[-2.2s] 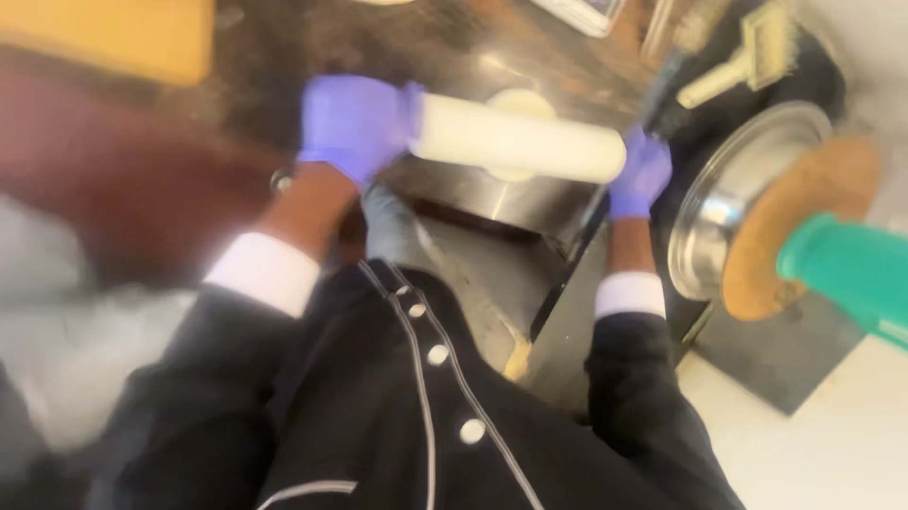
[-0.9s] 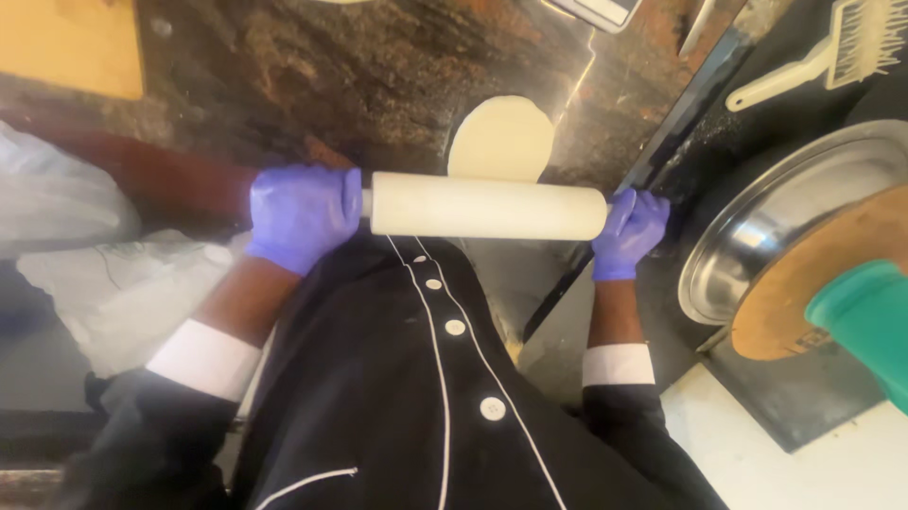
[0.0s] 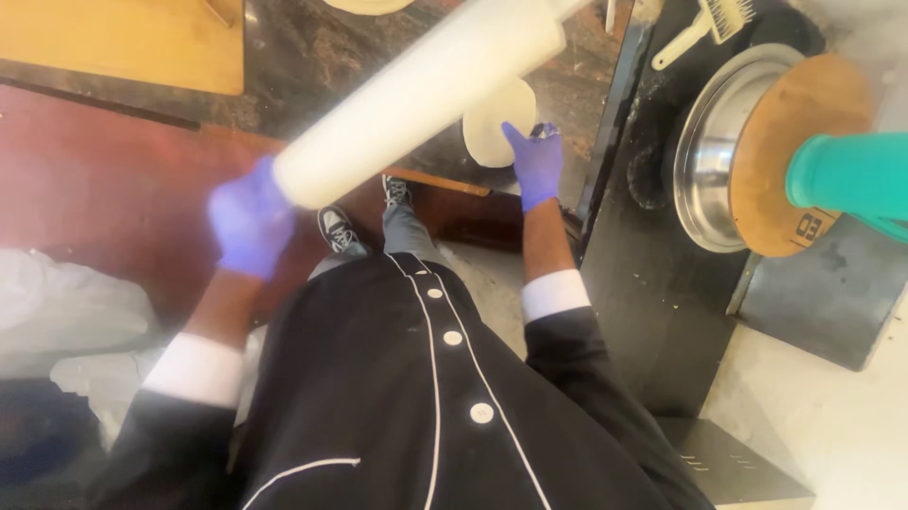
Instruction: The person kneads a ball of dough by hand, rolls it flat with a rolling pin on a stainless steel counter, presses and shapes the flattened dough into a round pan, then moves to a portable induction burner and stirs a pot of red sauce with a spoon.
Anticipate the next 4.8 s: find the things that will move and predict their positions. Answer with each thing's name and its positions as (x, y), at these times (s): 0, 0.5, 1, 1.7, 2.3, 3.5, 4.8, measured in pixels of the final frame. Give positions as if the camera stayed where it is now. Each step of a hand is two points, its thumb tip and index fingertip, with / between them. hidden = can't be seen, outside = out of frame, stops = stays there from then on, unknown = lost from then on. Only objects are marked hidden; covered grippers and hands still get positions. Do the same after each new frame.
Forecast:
white rolling pin: (414, 106) (217, 154) (374, 128) (493, 99) (489, 95) (418, 150) (315, 142)
flat round of dough: (499, 122) (499, 83) (500, 118) (492, 103) (492, 103) (497, 119) (478, 122)
left hand: (277, 166)/(278, 178) (192, 268)/(212, 277) (268, 214)/(261, 192) (374, 77)/(353, 93) (367, 69)/(349, 100) (299, 210)/(296, 212) (270, 243)/(282, 249)
right hand: (526, 123)/(529, 121) (502, 63)/(507, 44) (477, 173)/(500, 130) (624, 91)/(613, 114) (620, 71)/(611, 92) (539, 107)/(546, 89) (438, 197)/(466, 150)

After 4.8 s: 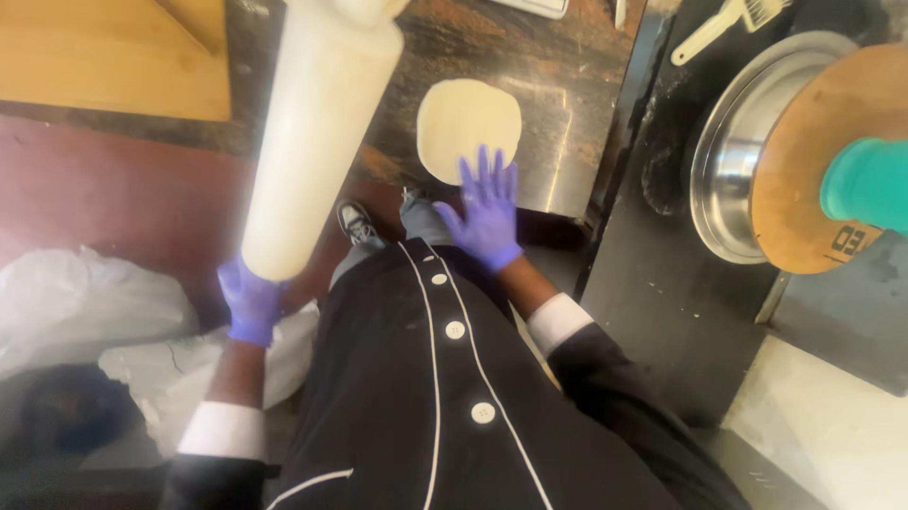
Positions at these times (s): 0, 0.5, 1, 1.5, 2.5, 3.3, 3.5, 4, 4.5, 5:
white rolling pin: (312, 149) (464, 193) (476, 150) (482, 77) (273, 141) (43, 217) (79, 192) (290, 112) (478, 182) (487, 170)
flat round of dough: (468, 130) (469, 104) (469, 104) (469, 104) (476, 143) (565, 60) (501, 97) (477, 115) (469, 133) (469, 133)
left hand: (270, 252)/(283, 257) (339, 167)/(320, 188) (342, 123)/(320, 153) (341, 50)/(330, 76) (218, 260)/(231, 260) (161, 312)/(185, 303) (192, 301)/(187, 290) (244, 238)/(244, 234) (355, 160)/(337, 187) (363, 152)/(339, 185)
right hand: (434, 205)/(462, 156) (604, 161)/(595, 179) (617, 116)/(613, 141) (627, 40)/(631, 52) (493, 151)/(504, 143) (571, 71)/(565, 55) (529, 159)/(521, 140) (406, 170)/(440, 108) (625, 158)/(611, 162) (626, 130)/(618, 139)

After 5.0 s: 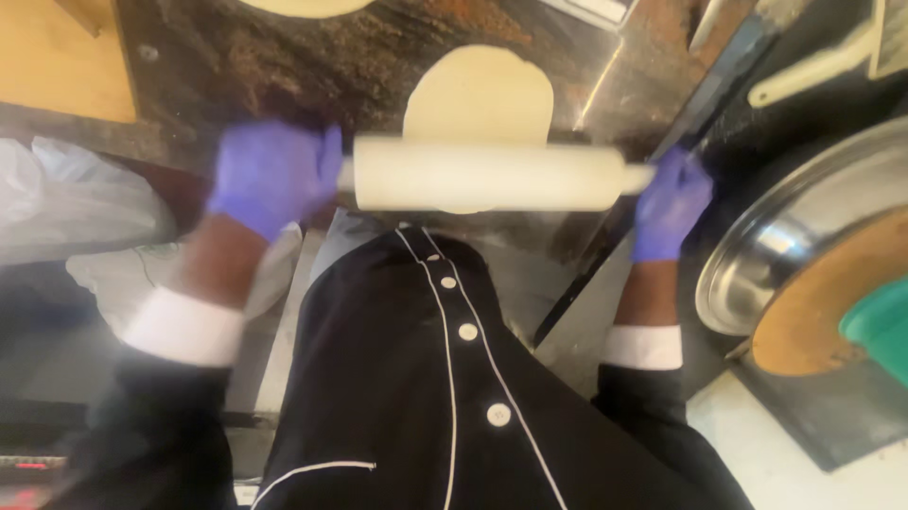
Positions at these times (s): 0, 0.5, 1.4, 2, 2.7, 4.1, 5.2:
white rolling pin: (488, 176) (367, 96) (187, 85) (360, 114) (503, 107) (486, 150) (699, 141)
flat round of dough: (477, 127) (493, 118) (489, 135) (486, 148) (477, 144) stops
left hand: (334, 134)/(302, 168) (233, 201)/(203, 179) (138, 250)/(148, 243) (222, 221)/(199, 186) (321, 76)/(302, 112) (331, 128)/(306, 153) (413, 206)/(371, 116)
right hand: (673, 152)/(660, 155) (542, 103)/(582, 83) (724, 104)/(721, 65) (432, 194)/(464, 141) (710, 66)/(685, 99) (662, 128)/(656, 145) (573, 240)/(626, 230)

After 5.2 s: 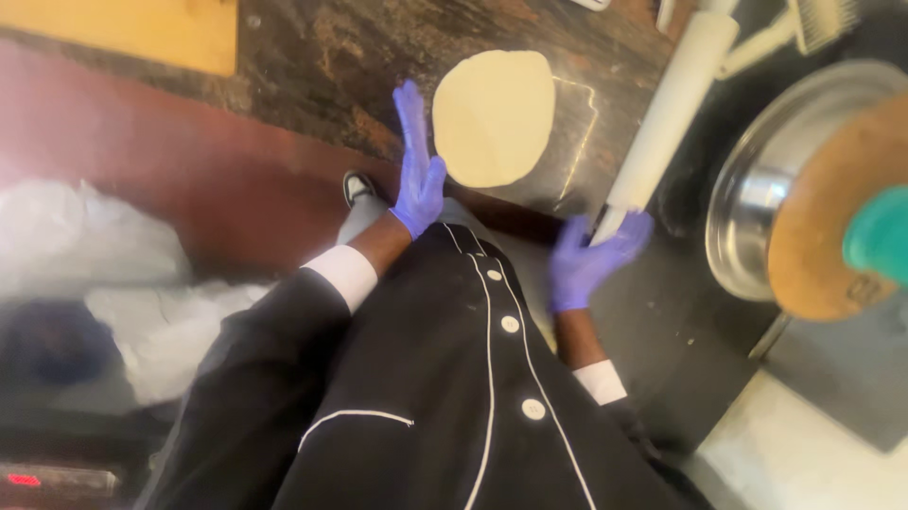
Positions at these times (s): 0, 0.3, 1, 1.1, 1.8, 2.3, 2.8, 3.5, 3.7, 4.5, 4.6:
left hand: (443, 158)/(409, 91) (426, 157)/(392, 84) (443, 189)/(408, 114) (450, 197)/(407, 123) (463, 214)/(415, 149) (403, 212)/(408, 177) (427, 180)/(450, 173) (439, 81)/(428, 74) (454, 75)/(467, 34) (439, 124)/(448, 63) (443, 130)/(441, 68)
right hand: (578, 215)/(623, 200) (435, 172)/(453, 112) (462, 194)/(460, 142) (463, 203)/(463, 147) (492, 208)/(479, 146) (530, 108)/(544, 100) (520, 92)/(509, 72) (503, 215)/(496, 211) (468, 156)/(499, 113) (451, 173)/(471, 114) (456, 179)/(471, 119)

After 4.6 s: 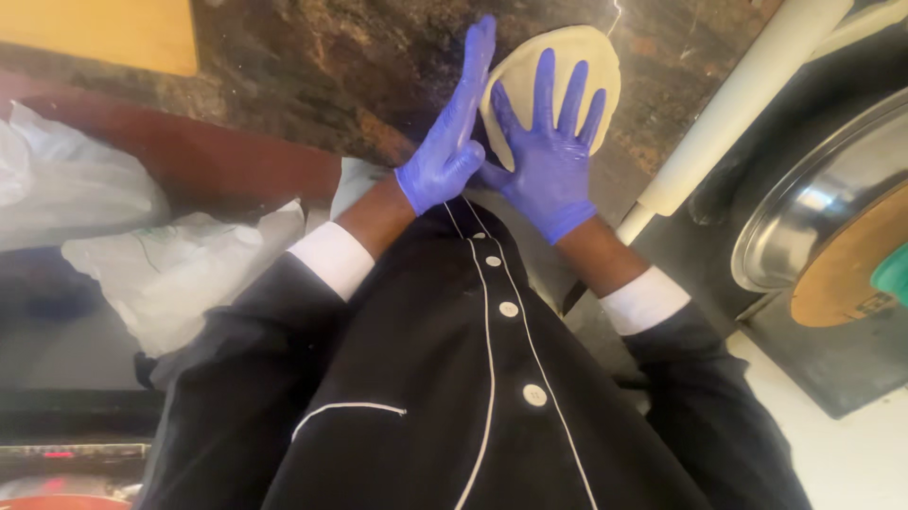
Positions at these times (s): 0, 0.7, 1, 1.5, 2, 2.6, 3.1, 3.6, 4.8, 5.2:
flat round of dough: (550, 99) (555, 94) (553, 88) (552, 86) (536, 59) (623, 115) (574, 112) stops
left hand: (475, 149)/(471, 37) (505, 190)/(450, 88) (521, 210)/(452, 108) (547, 219)/(469, 135) (455, 253)/(421, 203) (538, 140)/(593, 154) (516, 86)/(503, 57) (573, 86)/(604, 18) (499, 164)/(501, 52) (506, 182)/(489, 79)
right hand: (476, 166)/(498, 91) (512, 170)/(502, 103) (522, 162)/(509, 111) (534, 153)/(509, 123) (580, 87)/(629, 45) (695, 143)/(683, 95) (522, 216)/(507, 203) (490, 108)/(561, 65) (479, 188)/(524, 97) (496, 193)/(519, 107)

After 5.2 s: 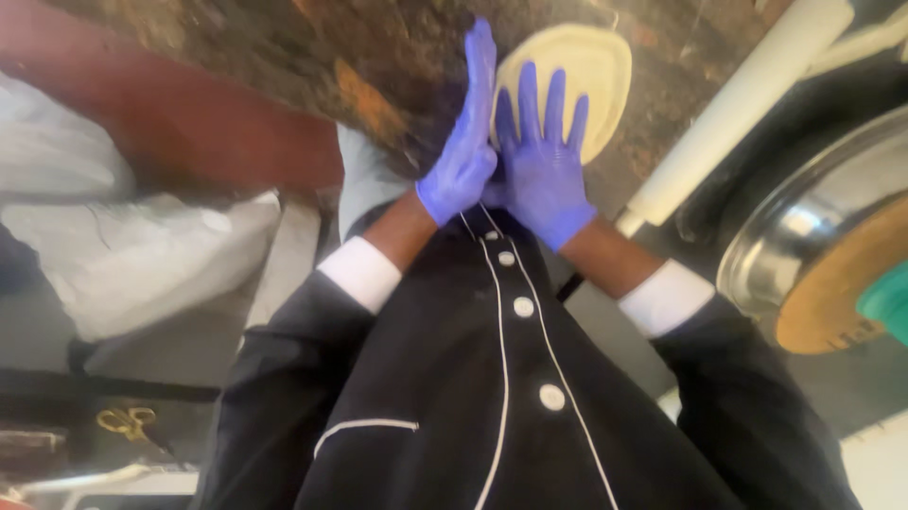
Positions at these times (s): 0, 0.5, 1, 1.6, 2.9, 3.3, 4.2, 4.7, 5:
flat round of dough: (562, 96) (559, 97) (557, 99) (567, 84) (589, 100) (581, 100) stops
left hand: (484, 155)/(474, 43) (493, 190)/(438, 87) (508, 202)/(445, 112) (427, 229)/(442, 176) (543, 18)/outside (568, 49)/outside (512, 88)/outside (496, 123)/(502, 19) (501, 149)/(492, 42)
right hand: (475, 181)/(506, 87) (510, 165)/(500, 103) (524, 199)/(510, 121) (607, 112)/(648, 81) (511, 192)/(509, 179) (484, 93)/(562, 47) (468, 151)/(534, 69) (473, 172)/(524, 80) (483, 171)/(523, 78)

